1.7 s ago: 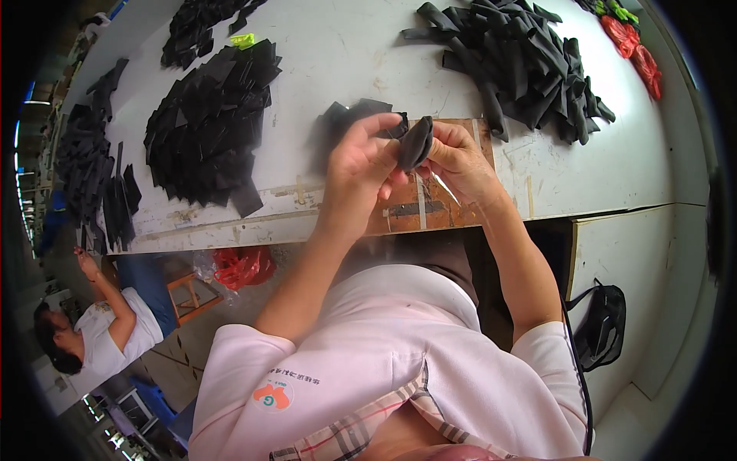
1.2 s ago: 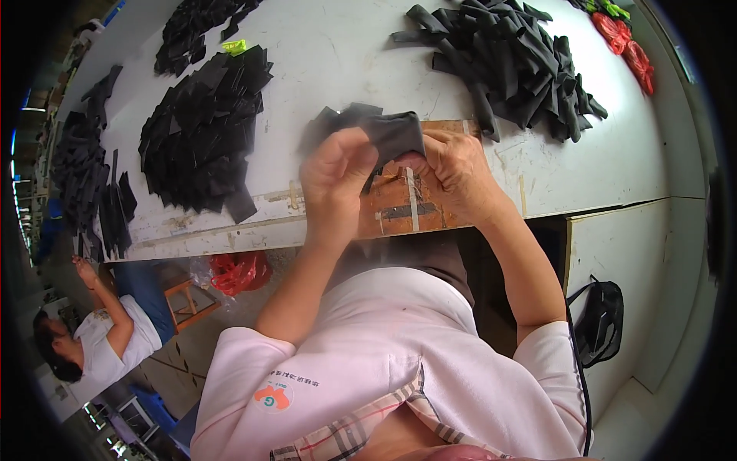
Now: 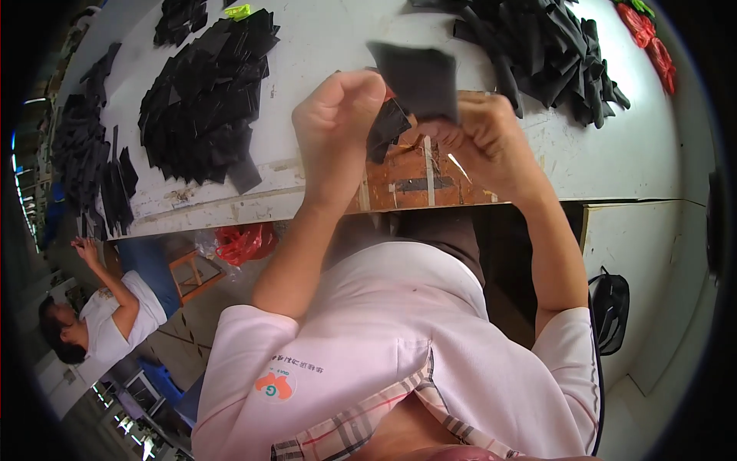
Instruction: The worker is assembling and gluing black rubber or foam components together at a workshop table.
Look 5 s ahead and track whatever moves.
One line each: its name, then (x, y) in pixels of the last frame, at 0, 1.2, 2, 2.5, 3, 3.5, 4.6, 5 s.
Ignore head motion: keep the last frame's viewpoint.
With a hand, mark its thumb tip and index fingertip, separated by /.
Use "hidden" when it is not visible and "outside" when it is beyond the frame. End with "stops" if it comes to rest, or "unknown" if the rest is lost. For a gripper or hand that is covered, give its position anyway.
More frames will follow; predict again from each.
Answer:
black fabric piece: hidden (368, 160) (361, 212) (340, 170) (340, 149) (361, 216) (427, 100) (442, 110)
left hand: (381, 89)/(386, 88) (341, 161)/(342, 158) (348, 193)/(350, 183) (327, 178)/(324, 176) (321, 172)/(315, 150) (348, 238)/(366, 170) (391, 96)/(398, 92) (426, 102)/(429, 77)
right hand: (436, 121)/(433, 122) (368, 183)/(377, 144) (378, 200)/(386, 184) (352, 182)/(354, 170) (350, 170)/(354, 180) (379, 193)/(378, 198) (433, 93)/(426, 117) (460, 102)/(453, 102)

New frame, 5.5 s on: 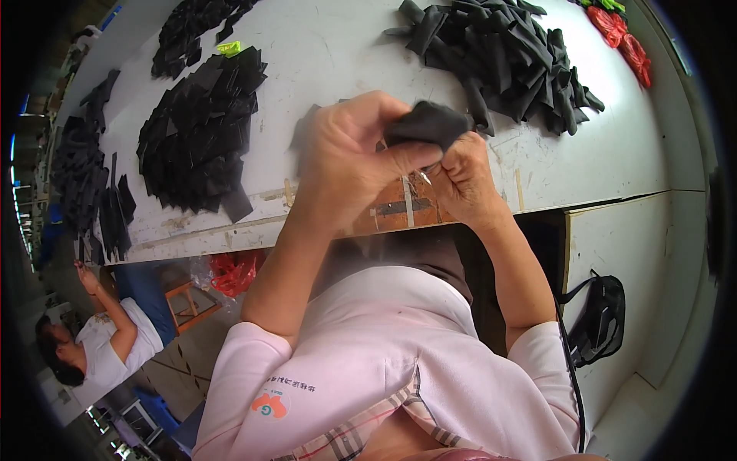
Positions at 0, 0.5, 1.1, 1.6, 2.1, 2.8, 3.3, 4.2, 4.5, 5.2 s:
black fabric piece: (427, 126) (404, 132) hidden hidden hidden hidden hidden hidden hidden hidden
black fabric piece: hidden hidden hidden hidden hidden (318, 131) (299, 143) (308, 196) (287, 185) (332, 243)
left hand: (423, 138)/(414, 124) (375, 120)/(392, 102) (334, 131)/(315, 112) (307, 138)/(297, 133) (307, 140)/(300, 139) (304, 139)/(294, 139) (284, 148)/(282, 145) (310, 198)/(306, 196) (299, 201)/(295, 193) (313, 245)/(324, 208)
right hand: (398, 164)/(408, 158) (394, 159)/(408, 155) (483, 18)/(455, 41) (329, 203)/(343, 197) (316, 147)/(327, 143) (328, 123)/(339, 120) (305, 146)/(313, 138) (304, 202)/(313, 185) (326, 195)/(324, 190) (338, 208)/(341, 216)

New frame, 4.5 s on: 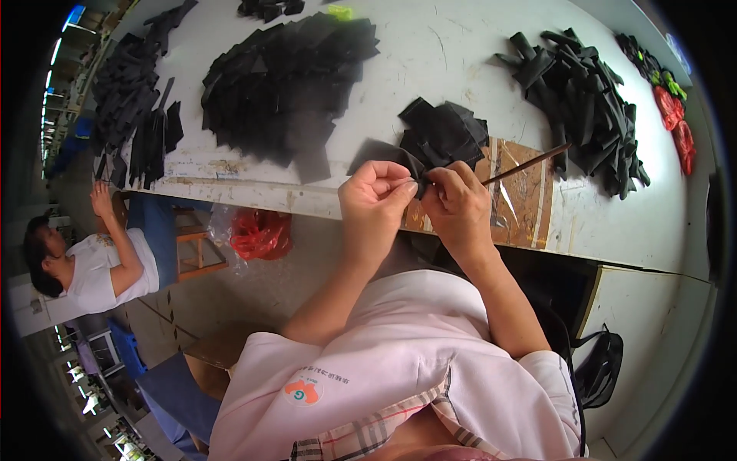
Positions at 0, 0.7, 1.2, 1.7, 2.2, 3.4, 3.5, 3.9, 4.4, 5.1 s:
black fabric piece: (397, 164) (447, 235) (528, 198) (522, 151) (521, 148) (519, 136) (517, 145) (525, 153) (521, 152) (513, 142)
left hand: (409, 184)/(406, 175) (432, 230)/(451, 199) (522, 180)/(523, 175) (503, 132)/(517, 126) (502, 139)/(511, 132) (522, 150)/(525, 133) (519, 157)/(522, 144) (523, 157)/(522, 150) (545, 158)/(541, 153) (497, 110)/(514, 113)
right hand: (431, 187)/(431, 181) (461, 203)/(456, 211) (539, 188)/(540, 194) (543, 140)/(527, 162) (531, 141)/(521, 163) (514, 169)/(532, 175) (509, 171)/(528, 178) (511, 174)/(520, 175) (506, 173)/(513, 177) (504, 179)/(522, 178)

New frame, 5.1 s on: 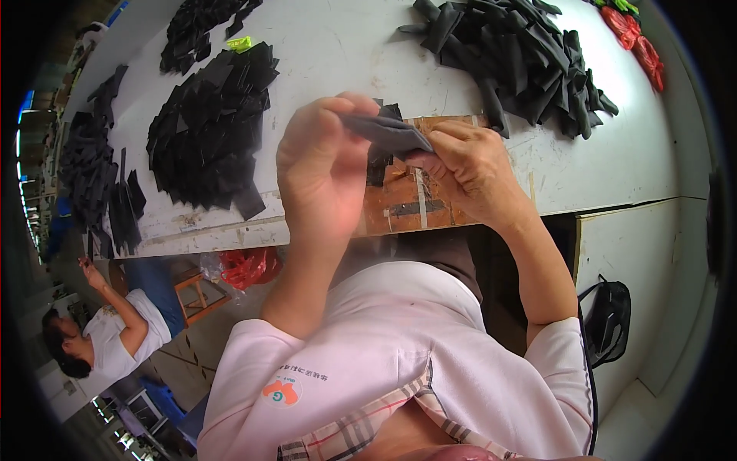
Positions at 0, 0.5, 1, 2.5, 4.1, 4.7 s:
black fabric piece: (389, 134) (400, 119) hidden hidden hidden hidden
black fabric piece: hidden hidden (329, 118) (344, 183) (351, 238) (374, 191)
left hand: (328, 122)/(358, 112) (344, 110)/(349, 103) (306, 117)/(301, 115) (333, 198)/(335, 194) (338, 237)/(343, 204) (359, 201)/(354, 192)
right hand: (408, 169)/(432, 161) (423, 143)/(440, 152) (389, 203)/(397, 200) (357, 219)/(359, 195) (361, 195)/(366, 206) (375, 187)/(388, 196)

